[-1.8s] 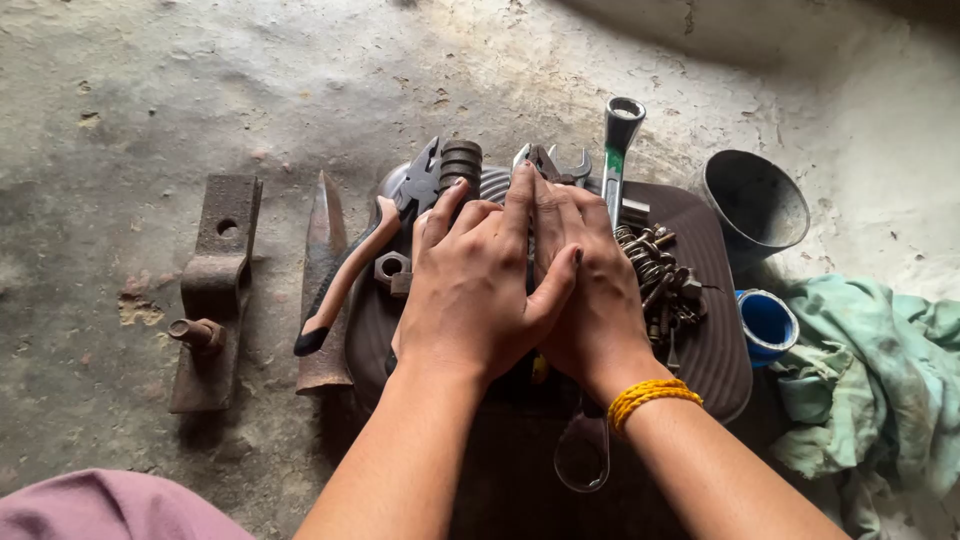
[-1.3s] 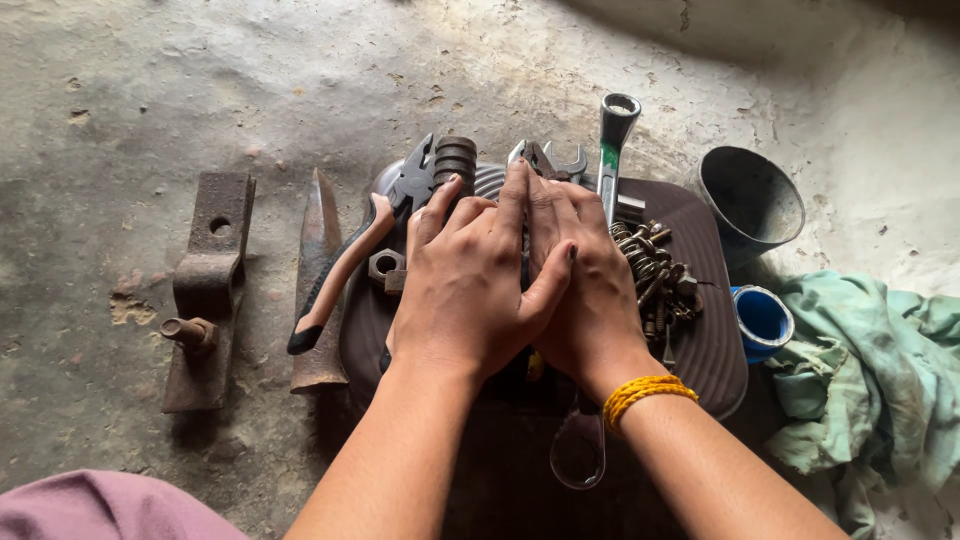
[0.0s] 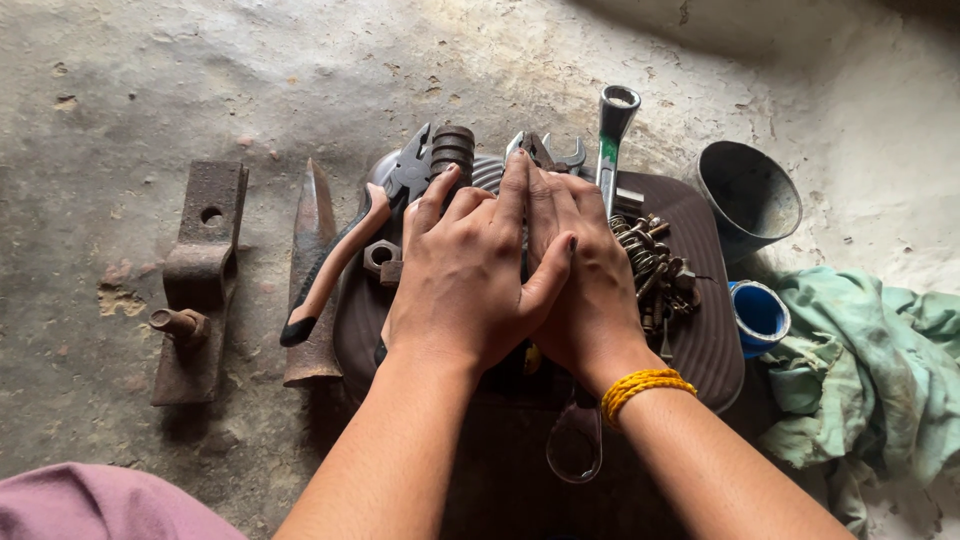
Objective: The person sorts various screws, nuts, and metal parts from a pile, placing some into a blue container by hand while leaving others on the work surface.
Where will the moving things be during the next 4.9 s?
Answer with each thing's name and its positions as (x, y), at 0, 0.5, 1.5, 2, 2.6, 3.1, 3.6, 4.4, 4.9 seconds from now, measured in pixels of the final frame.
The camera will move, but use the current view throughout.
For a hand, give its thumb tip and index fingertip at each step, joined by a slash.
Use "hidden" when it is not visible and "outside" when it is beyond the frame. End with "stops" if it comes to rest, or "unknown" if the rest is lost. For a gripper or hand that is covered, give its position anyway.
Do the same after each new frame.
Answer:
mint green cloth: (862, 375) (862, 375) (862, 375) (951, 366) (950, 368) outside stops
left hand: (569, 236)/(511, 149) (567, 239)/(508, 154) (577, 258)/(510, 169) (581, 263)/(519, 171) (577, 264)/(522, 175) (578, 273)/(521, 178) (571, 278)/(516, 192) (604, 279)/(555, 192) (566, 289)/(551, 200)
right hand: (519, 249)/(530, 164) (521, 247)/(532, 161) (625, 270)/(642, 202) (812, 370)/(817, 298) (799, 388)/(817, 332) (737, 366)/(749, 278) (671, 299)/(689, 239) (691, 294)/(692, 275) (712, 297)/(706, 289)

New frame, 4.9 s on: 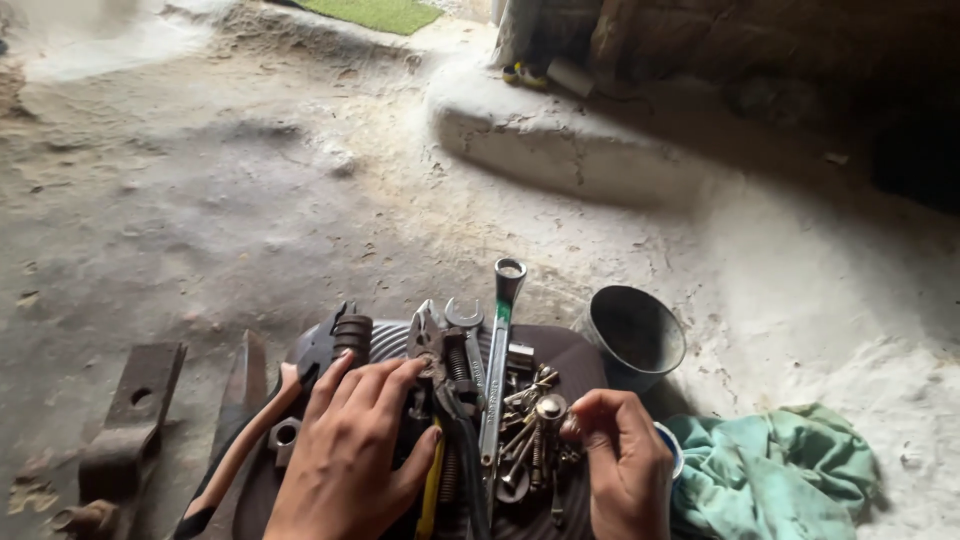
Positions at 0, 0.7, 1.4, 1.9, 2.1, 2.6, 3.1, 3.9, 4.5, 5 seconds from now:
blue plastic jar: (669, 450) (669, 450) (669, 450) (669, 450) (642, 442) (678, 382) (764, 395) (893, 459) (956, 457) (953, 455)
mint green cloth: (773, 474) (773, 474) (773, 474) (773, 474) (773, 474) (773, 474) (795, 460) (753, 466) (760, 521) (752, 522)
small metal fastener: (570, 428) (573, 405) (554, 372) (520, 363) hidden hidden hidden hidden hidden hidden
left hand: (434, 429)/(419, 346) (564, 407)/(556, 393) (577, 397)/(577, 371) (537, 382)/(520, 352) (530, 397)/(526, 375) (642, 463)/(636, 312) (689, 438)/(693, 356) (795, 470)/(869, 445) (782, 480)/(877, 440) (825, 438)/(873, 430)
right hand: (588, 418)/(581, 410) (596, 406)/(591, 393) (590, 407)/(577, 387) (639, 455)/(657, 396) (640, 475)/(639, 394) (717, 409)/(757, 358) (750, 481)/(765, 461) (820, 427)/(793, 401) (829, 447)/(816, 440) (818, 446)/(792, 434)

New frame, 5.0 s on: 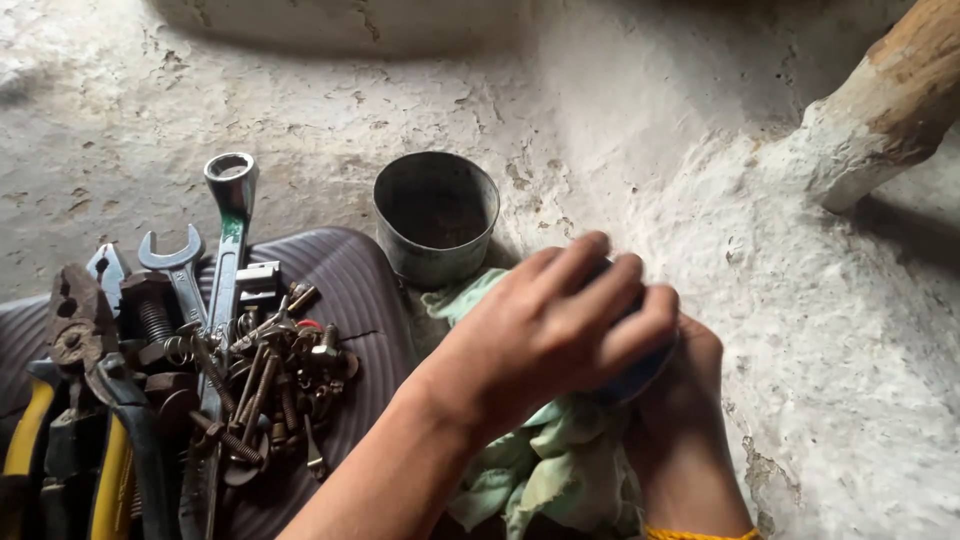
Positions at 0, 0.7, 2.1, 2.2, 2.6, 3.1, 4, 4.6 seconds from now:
blue plastic jar: (630, 353) (612, 232) hidden hidden hidden hidden hidden hidden
mint green cloth: (547, 438) (543, 361) (502, 376) stops
small silver screw: hidden hidden hidden hidden (335, 348) (333, 360) outside hidden
left hand: (625, 304)/(662, 282) (700, 254)/(631, 253) (95, 489)/outside (88, 498)/outside (39, 538)/outside outside (20, 522)/(16, 337) (15, 530)/(4, 332)
right hand: (641, 306)/(616, 300) (745, 307)/(705, 285) (380, 385)/(376, 342) (358, 382)/(352, 332) (340, 360)/(342, 333) (337, 372)/(336, 335) (9, 383)/outside (277, 361)/(288, 327)

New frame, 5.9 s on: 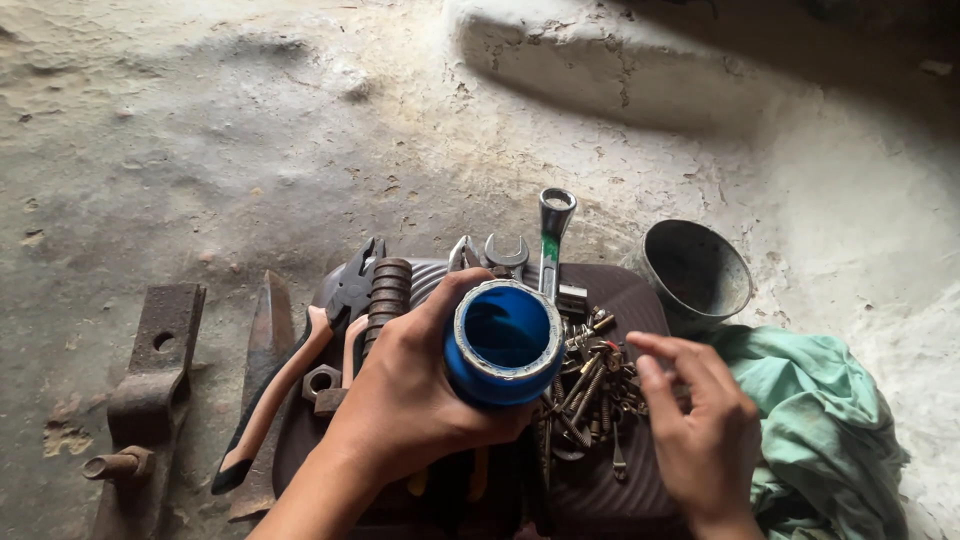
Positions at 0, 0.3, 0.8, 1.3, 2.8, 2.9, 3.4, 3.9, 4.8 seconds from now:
blue plastic jar: (502, 343) (499, 342) (504, 342) (503, 344) (517, 348) (511, 343) (473, 341) (458, 334) (458, 334)
silver coil spring: hidden (576, 335) (581, 340) (616, 325) (623, 321) (628, 323) (657, 336) (661, 348) (677, 352)
left hand: (534, 407)/(505, 283) (533, 401)/(505, 282) (535, 400)/(503, 281) (536, 403)/(501, 285) (554, 423)/(501, 279) (557, 413)/(493, 269) (524, 369)/(437, 234) (606, 367)/(605, 361) (593, 298)/(605, 279)
right hand: (645, 359)/(638, 337) (630, 346)/(620, 319) (577, 348)/(573, 319) (620, 330)/(628, 314) (634, 351)/(631, 299) (637, 350)/(633, 302) (663, 361)/(664, 312) (654, 370)/(644, 311) (657, 371)/(647, 345)

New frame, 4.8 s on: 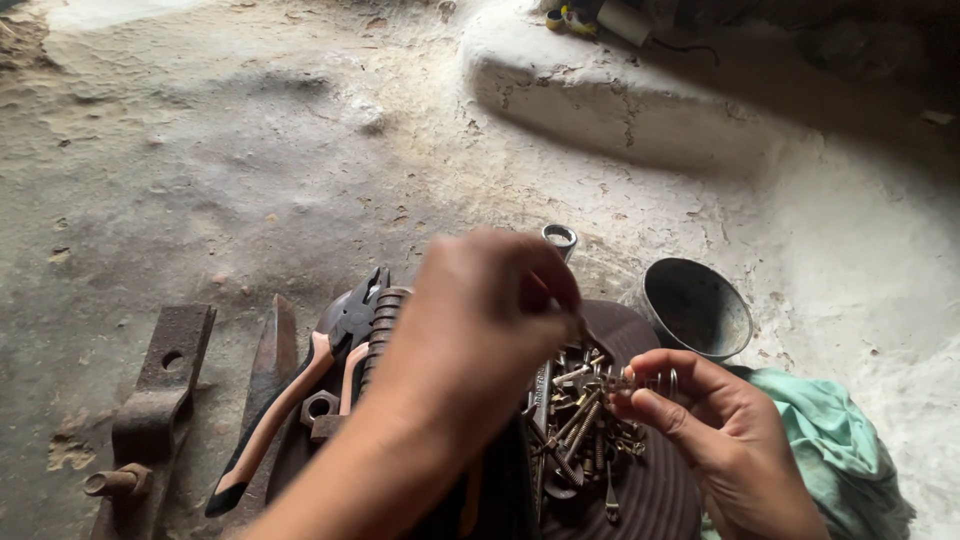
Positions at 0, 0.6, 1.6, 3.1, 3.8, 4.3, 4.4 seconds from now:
blue plastic jar: (430, 359) (430, 359) (478, 379) (457, 361) (456, 362) (466, 354) (467, 347)
silver coil spring: (654, 382) (630, 366) (589, 386) hidden hidden hidden hidden
round-headed metal bolt: (590, 336) (583, 310) hidden (404, 371) (417, 351) (423, 365) (438, 361)
left hand: (568, 327)/(582, 308) (594, 311)/(601, 301) (431, 360)/(450, 360) (354, 312)/(377, 298) (416, 348)/(415, 319) (482, 381)/(459, 293) (485, 372)/(473, 283)
right hand: (640, 401)/(632, 373) (664, 376)/(641, 361) (586, 403)/(597, 362) (663, 400)/(658, 354) (656, 389)/(665, 356) stops

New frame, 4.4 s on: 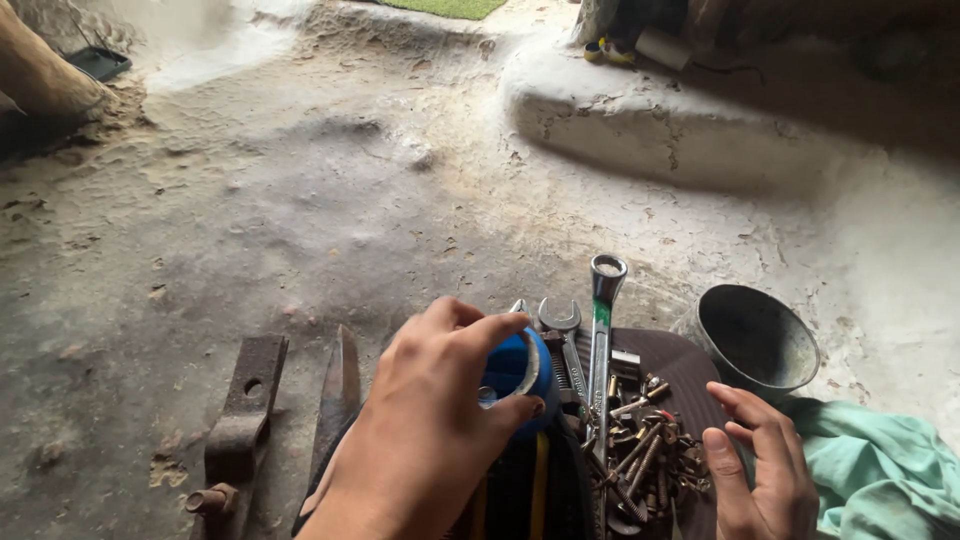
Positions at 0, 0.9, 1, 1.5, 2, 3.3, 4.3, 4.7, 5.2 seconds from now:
blue plastic jar: (514, 381) (498, 381) (495, 387) (490, 390) (494, 393) (517, 408) (517, 416) (516, 408) (507, 409)
thin brass pin: hidden hidden hidden hidden hidden hidden (604, 377) (696, 341) hidden
left hand: (533, 407)/(518, 317) (532, 433)/(469, 329) (534, 433)/(472, 333) (525, 437)/(461, 325) (520, 441)/(469, 330) (518, 478)/(490, 333) (528, 480)/(492, 367) (524, 471)/(493, 366) (517, 470)/(494, 357)
right hand: (713, 424)/(719, 391) (705, 428)/(709, 393) (708, 428)/(707, 398) (665, 386)/(663, 371) (669, 383)/(668, 382) (495, 463)/(520, 340) (596, 388)/(615, 358) (715, 358)/(691, 339) (631, 382)/(628, 340)

